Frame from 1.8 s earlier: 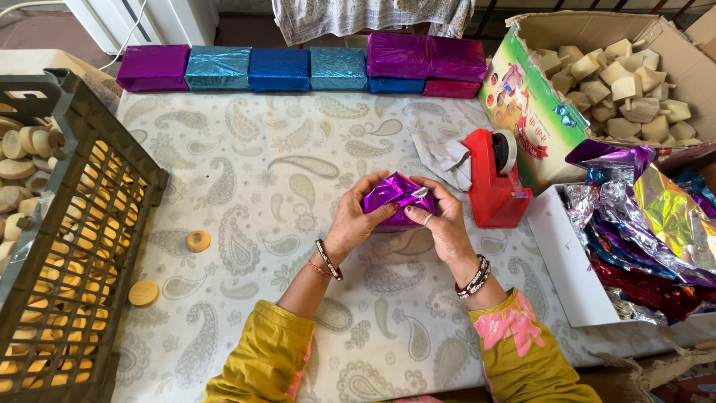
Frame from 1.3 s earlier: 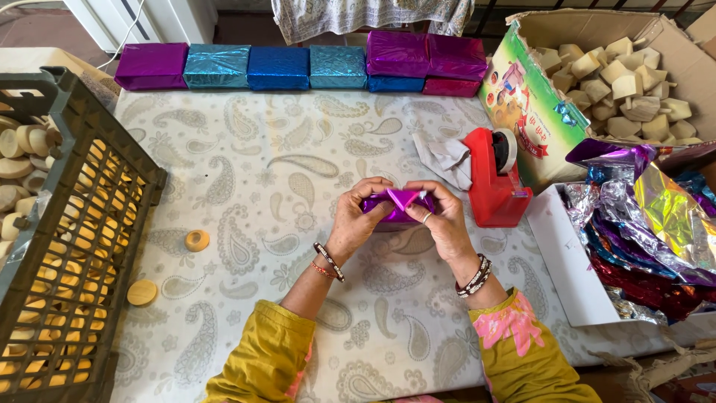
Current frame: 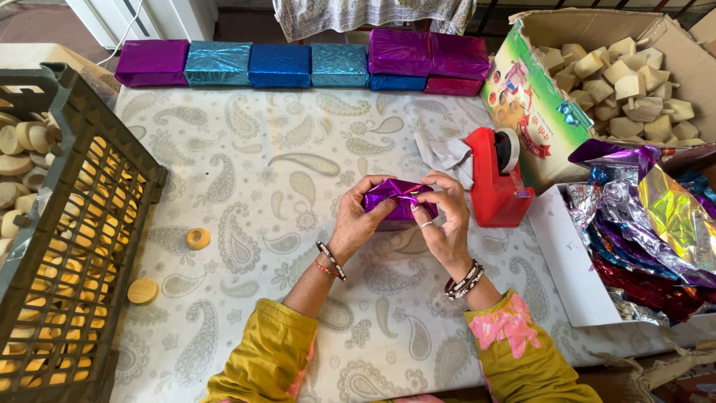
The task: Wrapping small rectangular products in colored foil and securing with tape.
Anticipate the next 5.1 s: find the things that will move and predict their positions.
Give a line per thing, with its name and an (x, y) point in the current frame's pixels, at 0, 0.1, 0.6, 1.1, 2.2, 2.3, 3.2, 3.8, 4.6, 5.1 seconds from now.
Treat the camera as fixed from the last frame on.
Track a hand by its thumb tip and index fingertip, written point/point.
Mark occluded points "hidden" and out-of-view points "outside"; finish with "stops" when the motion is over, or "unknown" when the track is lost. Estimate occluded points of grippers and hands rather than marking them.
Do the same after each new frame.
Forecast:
left hand: (394, 201)/(393, 184) (394, 201)/(392, 180) (394, 203)/(394, 191) (390, 207)/(394, 197) (397, 220)/(393, 198) (397, 218)/(393, 195) (398, 210)/(393, 197) (393, 212)/(397, 201) (395, 212)/(397, 202) (395, 215)/(396, 195)
right hand: (416, 208)/(419, 201) (415, 207)/(417, 201) (410, 201)/(425, 185) (416, 209)/(416, 198) (403, 221)/(412, 197) (417, 217)/(418, 190) (418, 211)/(417, 185) (419, 213)/(412, 203) (409, 212)/(411, 196) (413, 204)/(414, 202)

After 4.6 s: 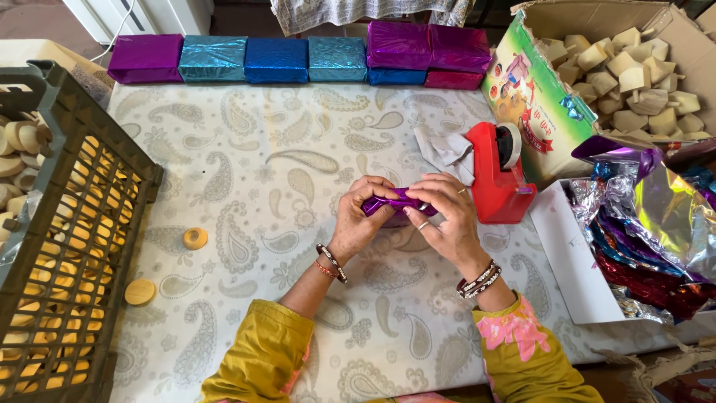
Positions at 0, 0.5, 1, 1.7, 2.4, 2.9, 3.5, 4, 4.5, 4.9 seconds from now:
right hand: (408, 209)/(411, 193) (412, 201)/(414, 199) (425, 208)/(423, 191) (424, 206)/(420, 199) (421, 201)/(417, 197) (423, 207)/(417, 198) (414, 203)/(417, 200) stops

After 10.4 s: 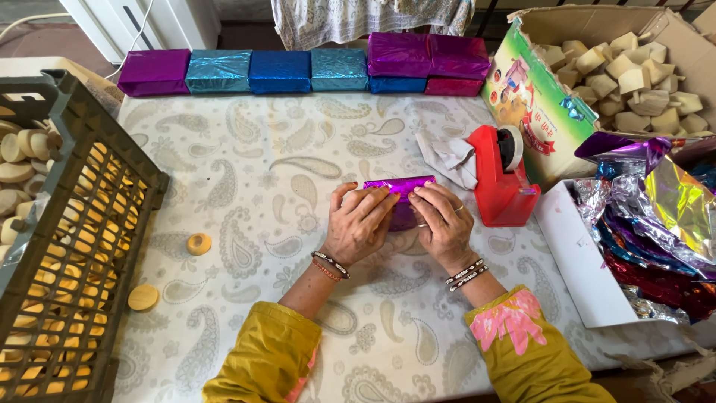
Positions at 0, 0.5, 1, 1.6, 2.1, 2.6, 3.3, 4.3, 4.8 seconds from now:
right hand: (417, 206)/(411, 194) (415, 206)/(411, 194) (432, 193)/(431, 180) (454, 181)/(452, 173) (534, 179)/(536, 178) (522, 182)/(521, 183) (530, 184)/(526, 181) (538, 195)/(533, 202) (528, 199)/(526, 201)

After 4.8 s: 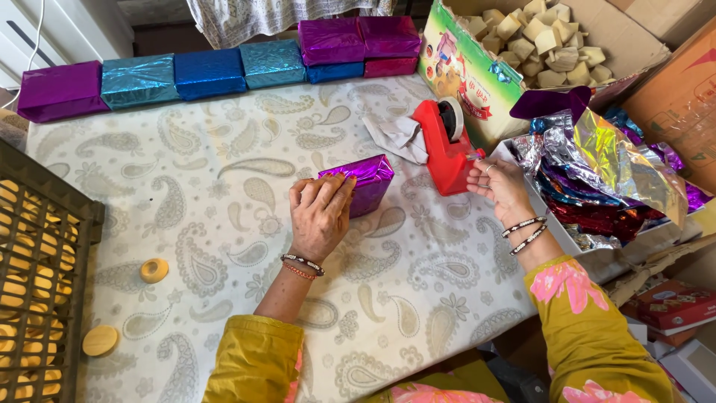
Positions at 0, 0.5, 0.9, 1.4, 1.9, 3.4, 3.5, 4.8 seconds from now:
strip of clear tape: (473, 158) (474, 159) (475, 170) (376, 181) (363, 180) hidden hidden hidden
left hand: (347, 193)/(351, 178) (347, 192)/(350, 176) (347, 192)/(350, 178) (348, 208)/(355, 182) (353, 208)/(357, 184) (355, 200)/(360, 185) (357, 199)/(362, 185) (355, 190)/(337, 173)
right hand: (480, 162)/(478, 164) (477, 165)/(477, 169) (478, 176)/(476, 180) (386, 179)/(383, 185) (371, 179)/(374, 187) (401, 190)/(398, 195) (403, 184)/(399, 181) (399, 182)/(398, 179)

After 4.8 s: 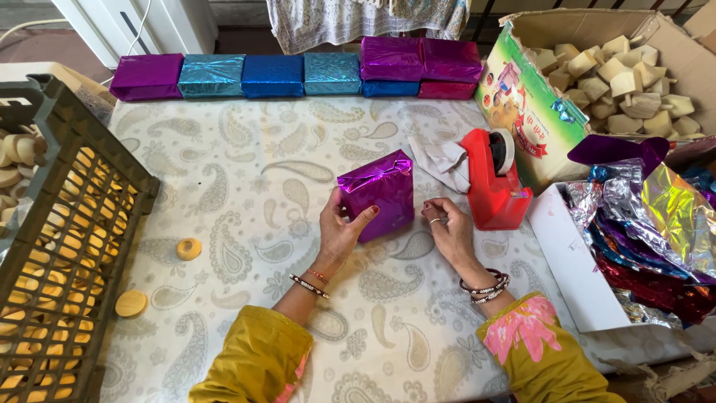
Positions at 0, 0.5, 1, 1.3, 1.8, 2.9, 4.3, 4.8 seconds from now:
purple foil-wrapped box: (378, 197) (379, 196) (360, 177) (379, 179) (419, 178) (405, 204) (397, 208) (367, 165)
left hand: (377, 209)/(363, 189) (359, 193)/(358, 186) (339, 186)/(335, 178) (359, 197)/(357, 189) (387, 216)/(387, 193) (382, 217)/(370, 184) (384, 215)/(375, 193) (355, 169)/(345, 145)
right hand: (426, 208)/(426, 205) (458, 196)/(440, 188) (412, 251)/(420, 246) (407, 237)/(388, 230) (451, 201)/(437, 195) (431, 221)/(430, 208) (420, 219)/(432, 185) (389, 172)/(393, 147)

